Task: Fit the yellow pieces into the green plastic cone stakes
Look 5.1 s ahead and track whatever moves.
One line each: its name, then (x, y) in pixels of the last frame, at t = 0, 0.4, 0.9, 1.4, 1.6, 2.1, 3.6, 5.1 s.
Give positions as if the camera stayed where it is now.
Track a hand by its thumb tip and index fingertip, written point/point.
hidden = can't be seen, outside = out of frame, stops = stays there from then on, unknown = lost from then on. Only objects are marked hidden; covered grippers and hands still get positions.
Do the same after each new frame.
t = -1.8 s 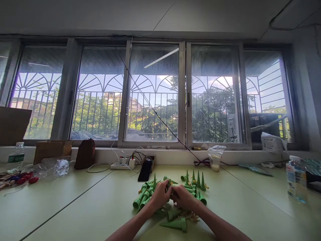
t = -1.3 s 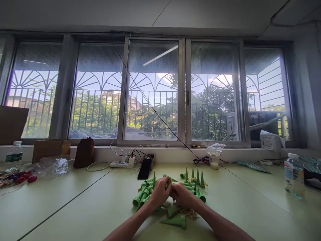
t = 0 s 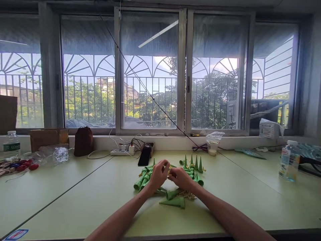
green plastic cone stake: (165, 168) (166, 167) (166, 168) (167, 170) (167, 170) (167, 171) (167, 168) (174, 172)
left hand: (169, 163)/(169, 168) (170, 165)/(169, 168) (171, 169)/(170, 171) (169, 172)/(169, 174) (168, 174)/(169, 175) (167, 175)/(169, 176) (170, 170)/(170, 168) (167, 172)/(167, 170)
right hand: (171, 178)/(173, 179) (171, 175)/(173, 177) (171, 174)/(173, 176) (171, 174)/(174, 177) (172, 174)/(174, 177) (172, 174)/(173, 177) (171, 171)/(173, 175) (177, 174)/(175, 172)

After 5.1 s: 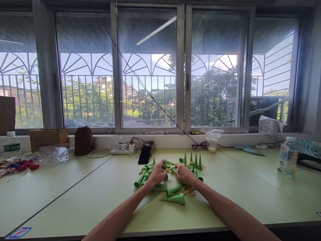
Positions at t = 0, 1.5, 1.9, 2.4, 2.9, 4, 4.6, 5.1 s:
small yellow plastic piece: (171, 171) (177, 175) (177, 174) hidden hidden hidden hidden hidden
left hand: (167, 170)/(166, 168) (174, 172)/(172, 163) (171, 167)/(170, 166) (171, 167)/(170, 166) (172, 168)/(171, 167) (172, 168)/(171, 167) stops
right hand: (177, 172)/(175, 170) (176, 158)/(176, 161) (178, 158)/(176, 157) (173, 166)/(171, 166) (185, 156)/(181, 156) (181, 172)/(179, 170) stops

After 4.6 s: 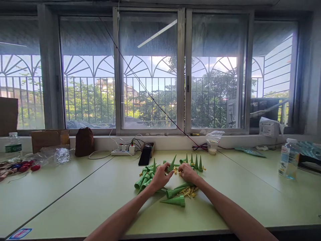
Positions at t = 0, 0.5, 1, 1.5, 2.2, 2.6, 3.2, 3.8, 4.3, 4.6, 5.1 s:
small yellow plastic piece: hidden hidden hidden hidden (174, 159) (174, 164) (173, 166) (172, 165) (173, 167) stops
right hand: (183, 173)/(178, 172) (182, 173)/(179, 173) (181, 175)/(180, 175) (181, 169)/(180, 170) (177, 162)/(174, 164) (175, 166)/(174, 164) (175, 165)/(175, 166) (173, 164)/(172, 166) (174, 163)/(172, 165) (174, 163)/(173, 167) (174, 164)/(174, 168)

